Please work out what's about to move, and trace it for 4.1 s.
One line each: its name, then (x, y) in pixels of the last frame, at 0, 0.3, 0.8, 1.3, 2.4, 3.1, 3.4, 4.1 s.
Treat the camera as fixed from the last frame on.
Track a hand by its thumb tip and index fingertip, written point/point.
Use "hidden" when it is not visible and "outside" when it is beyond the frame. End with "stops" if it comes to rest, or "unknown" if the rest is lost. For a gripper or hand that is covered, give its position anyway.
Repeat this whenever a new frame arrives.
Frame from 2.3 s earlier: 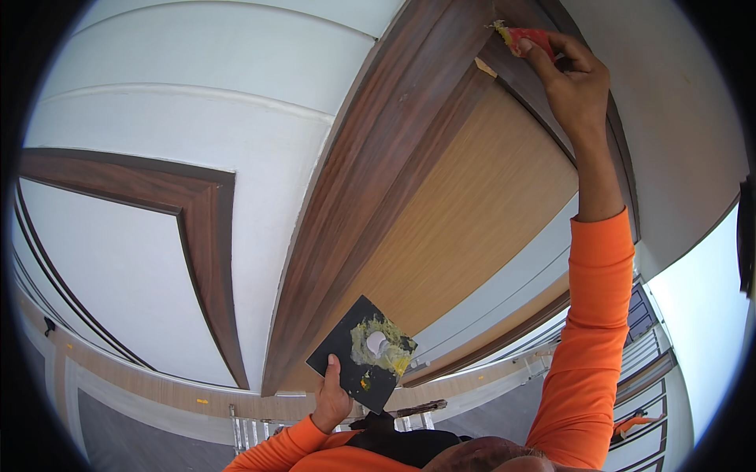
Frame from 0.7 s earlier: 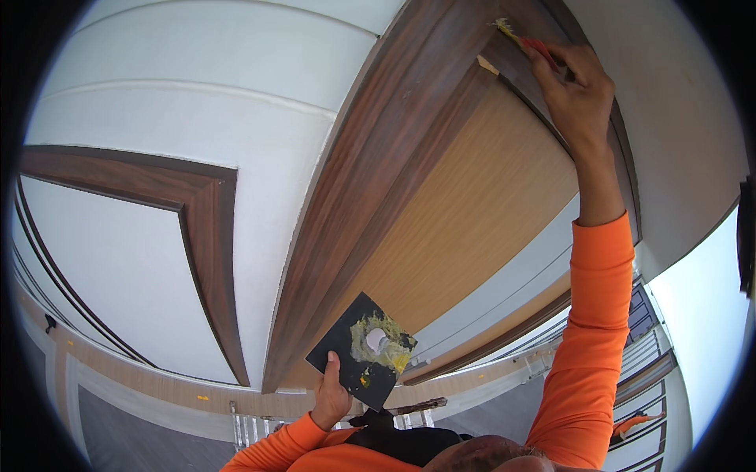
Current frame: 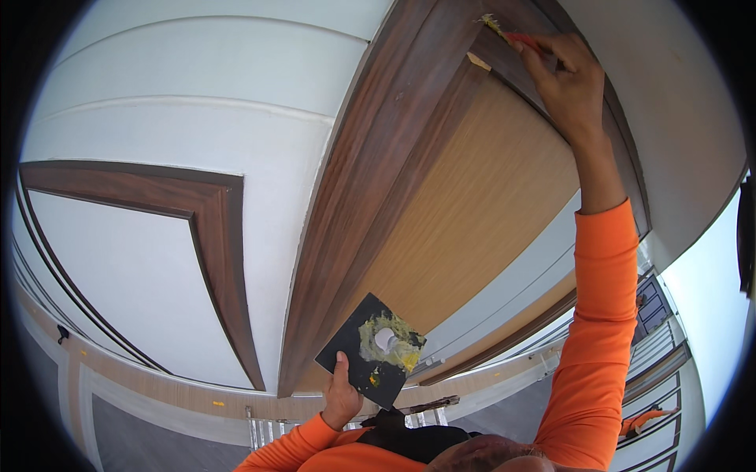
small red putty scraper: (519, 39) (516, 35) (512, 34) (520, 38) (520, 27) (528, 30) (525, 26) (532, 32)

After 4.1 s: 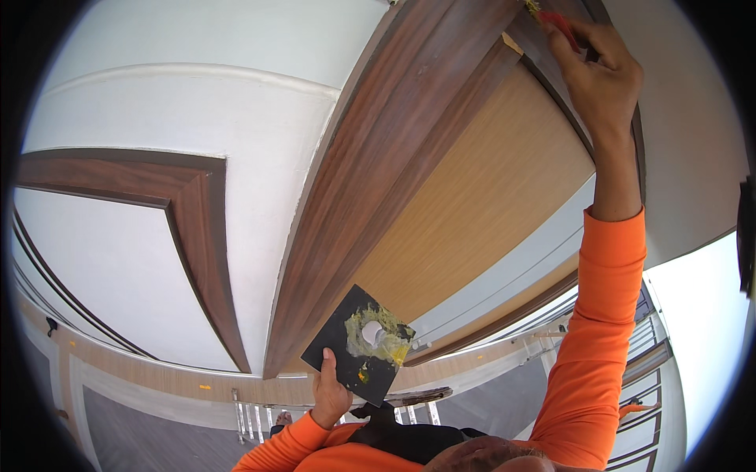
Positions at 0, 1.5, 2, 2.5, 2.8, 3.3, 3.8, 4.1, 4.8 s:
dark square putty mixing board: (358, 345) (354, 345) (333, 339) (341, 344) (338, 349) (307, 364) (302, 356) (309, 347) (317, 357)
small red putty scraper: (555, 22) (586, 204) (498, 319) (427, 369) (432, 369) (428, 372) (428, 363) (429, 358) (416, 379)
left hand: (360, 371)/(330, 344) (341, 364)/(333, 346) (289, 355)/(304, 334) (297, 349)/(313, 328) (292, 347)/(309, 329) (255, 369)/(277, 348) (260, 372)/(277, 349) (267, 364)/(285, 344) (278, 359)/(297, 348)
right hand: (553, 28)/(557, 16) (591, 207)/(607, 193) (498, 322)/(497, 317) (432, 370)/(429, 368) (434, 371)/(431, 370) (430, 372)/(426, 373) (429, 363)/(426, 365) (429, 359)/(428, 361) (416, 381)/(414, 379)

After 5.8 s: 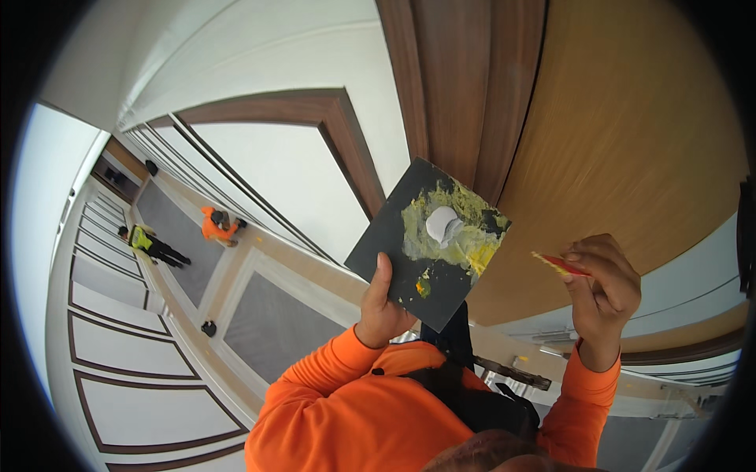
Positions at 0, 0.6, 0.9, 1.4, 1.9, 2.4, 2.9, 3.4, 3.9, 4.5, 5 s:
dark square putty mixing board: (429, 243) (429, 241) (430, 241) (438, 241) (435, 235) (431, 233) (440, 235) (406, 249) (396, 248) stops
small red putty scraper: (561, 264) (524, 264) (517, 265) (510, 255) (507, 246) (505, 243) (541, 218) hidden hidden hidden hidden
left hand: (376, 255)/(424, 239) (379, 262)/(428, 244) (382, 268)/(432, 248) (398, 277)/(427, 259) (397, 271)/(437, 255) (400, 269)/(441, 255) (412, 268)/(436, 254) (362, 274)/(392, 244) (355, 276)/(380, 242) stops
right hand: (564, 264)/(572, 257) (526, 271)/(529, 262) (523, 270)/(524, 262) (527, 254)/(523, 245) (518, 250)/(519, 242) (519, 246)/(516, 239) (555, 220)/(553, 212) unknown

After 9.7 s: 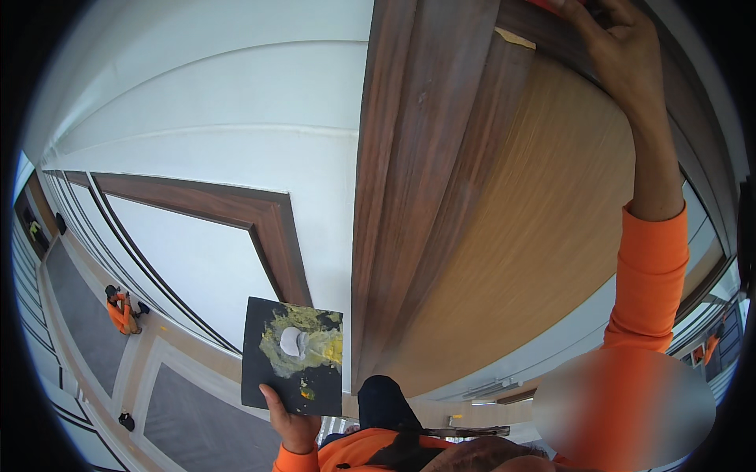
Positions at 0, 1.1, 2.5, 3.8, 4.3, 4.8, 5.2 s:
small red putty scraper: (542, 4) outside (567, 2) (560, 22) (548, 18) (566, 33) (564, 28)
right hand: outside outside (575, 15)/(583, 2) (569, 35)/(573, 25) (558, 32)/(563, 23) (576, 49)/(579, 42) (574, 43)/(576, 32)

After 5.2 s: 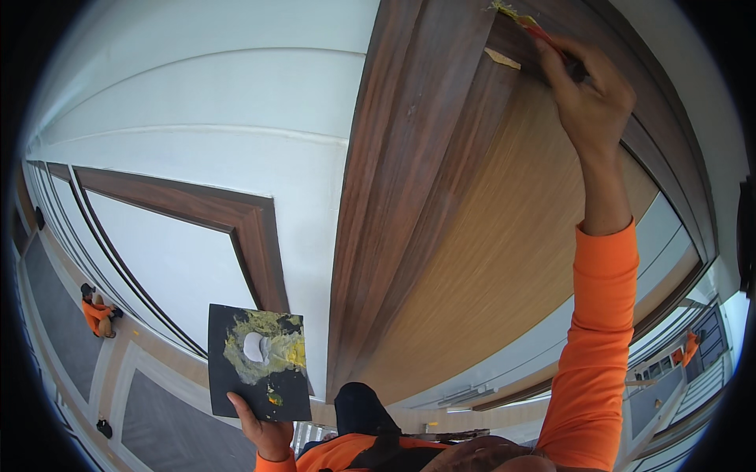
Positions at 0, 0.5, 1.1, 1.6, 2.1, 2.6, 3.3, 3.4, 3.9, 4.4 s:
dark square putty mixing board: (259, 362) (267, 357) (263, 358) (262, 358) (272, 357) (274, 357) (263, 360) stops
small red putty scraper: (539, 34) (440, 280) (325, 362) (330, 365) (324, 354) (354, 344) (542, 14) (528, 8) (522, 9) (529, 9)
left hand: (227, 395)/(242, 363) (230, 391)/(257, 363) (232, 396)/(261, 369) (233, 396)/(263, 369) (261, 397)/(260, 380) (239, 393)/(268, 370) (226, 389)/(248, 358) stops
right hand: (547, 49)/(551, 39) (448, 282)/(462, 261) (343, 363)/(342, 359) (348, 360)/(344, 357) (343, 352)/(341, 347) (372, 341)/(372, 343) (553, 31)/(566, 22) (540, 24)/(552, 16) (538, 23)/(542, 12) (542, 26)/(547, 15)

